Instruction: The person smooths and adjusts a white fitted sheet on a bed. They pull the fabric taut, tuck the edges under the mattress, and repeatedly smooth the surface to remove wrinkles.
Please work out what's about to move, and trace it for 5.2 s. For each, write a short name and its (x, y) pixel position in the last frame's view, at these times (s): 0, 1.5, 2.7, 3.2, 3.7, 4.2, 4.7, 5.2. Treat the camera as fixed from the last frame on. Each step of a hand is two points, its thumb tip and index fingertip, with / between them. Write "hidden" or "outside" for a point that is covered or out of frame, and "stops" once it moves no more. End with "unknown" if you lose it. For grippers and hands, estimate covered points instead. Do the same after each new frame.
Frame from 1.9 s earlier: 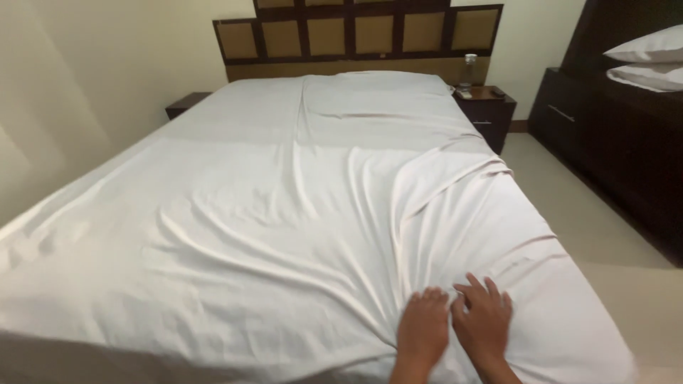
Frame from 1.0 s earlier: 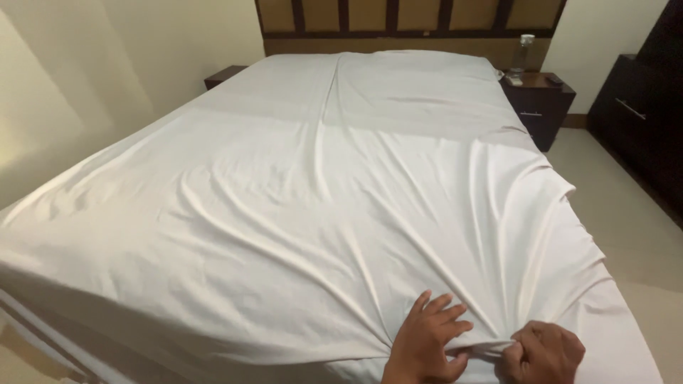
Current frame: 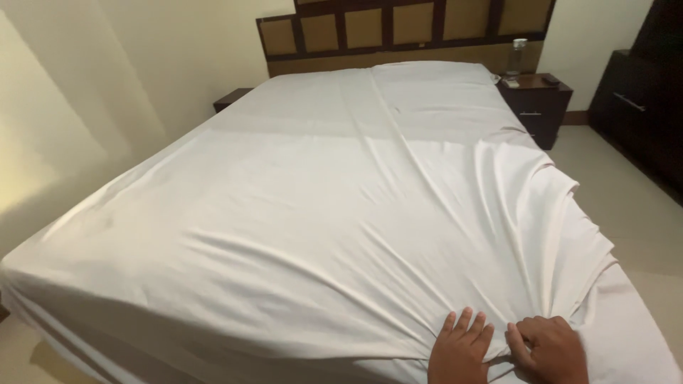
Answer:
white bed sheet: (326, 192) (343, 195) (342, 192) (330, 188) (320, 186) (327, 197) (323, 198) (312, 194)
left hand: (487, 359)/(488, 329) outside/(616, 380) outside (420, 309)/(402, 278) (323, 290)/(308, 274) (305, 314)/(291, 292) (235, 313)/(202, 309) (185, 324)/(151, 346)
right hand: (507, 326)/(518, 340) (666, 362)/(669, 359) unknown

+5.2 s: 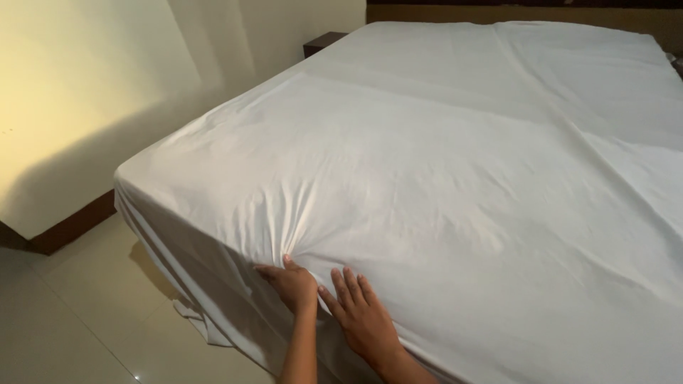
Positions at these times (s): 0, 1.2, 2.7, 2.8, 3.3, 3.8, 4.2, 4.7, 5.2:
white bed sheet: (422, 165) (435, 165) (427, 101) stops
left hand: (285, 257)/(254, 268) (509, 309)/(499, 274) (428, 169)/(424, 145) (432, 142)/(427, 116) outside outside outside outside outside
right hand: (340, 312)/(322, 285) (524, 306)/(526, 276) (454, 162)/(453, 142) (479, 131)/(477, 109) outside outside outside unknown

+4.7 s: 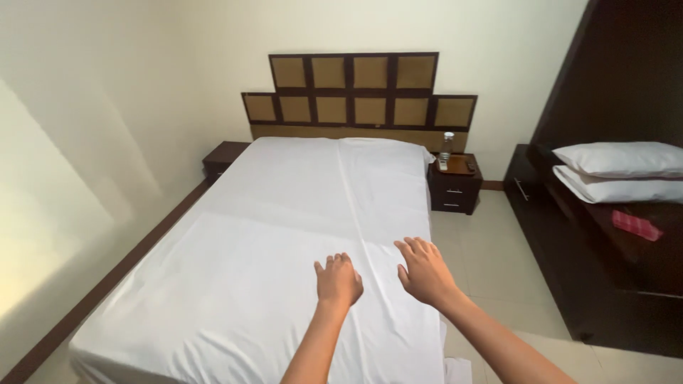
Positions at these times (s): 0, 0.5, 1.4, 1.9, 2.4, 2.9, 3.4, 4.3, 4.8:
left hand: (351, 272)/(340, 256) (362, 278)/(350, 262) (449, 252)/(433, 235) (449, 226)/(436, 210) (435, 202)/(423, 188) (443, 179)/(429, 167) (433, 162)/(420, 151) (395, 130)/(384, 122) (385, 121)/(377, 116)
right hand: (399, 266)/(397, 242) (429, 257)/(425, 234) (511, 235)/(503, 211) (510, 203)/(505, 182) (490, 177)/(485, 158) (485, 153)/(478, 136) (472, 141)/(464, 126) (421, 111)/(412, 101) (405, 106)/(397, 102)

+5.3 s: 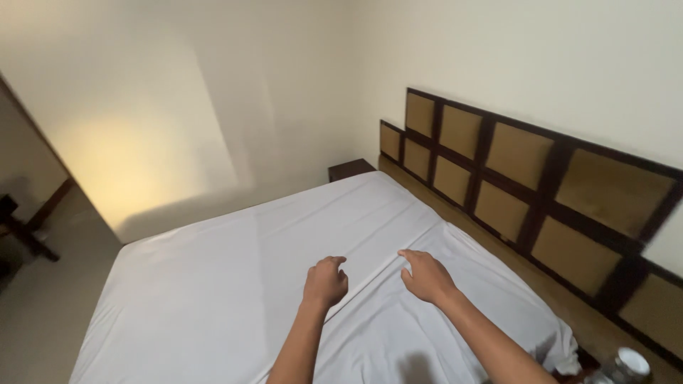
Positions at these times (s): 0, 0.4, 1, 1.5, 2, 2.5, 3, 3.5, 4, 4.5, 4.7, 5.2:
white bed sheet: (267, 288) (267, 288) (267, 288) (267, 288) (267, 288) (267, 288) (267, 288) (267, 288) (267, 288) (267, 288) (298, 310) (294, 311)
left hand: (339, 274)/(343, 261) (356, 275)/(356, 262) (372, 276)/(370, 260) (393, 269)/(391, 254) (435, 251)/(429, 236) (445, 275)/(436, 259) (445, 311)/(429, 294) (446, 332)/(425, 318) (434, 362)/(418, 347) (427, 353)/(414, 337) (426, 355)/(415, 342) (428, 365)/(426, 359)
right hand: (405, 269)/(402, 251) (409, 255)/(400, 240) (427, 261)/(416, 245) (470, 256)/(460, 239) (505, 228)/(498, 213) (516, 249)/(508, 234) (504, 282)/(498, 268) (489, 298)/(481, 283) (452, 345)/(447, 328) (440, 346)/(437, 328) (441, 347)/(439, 332) (449, 351)/(446, 343)

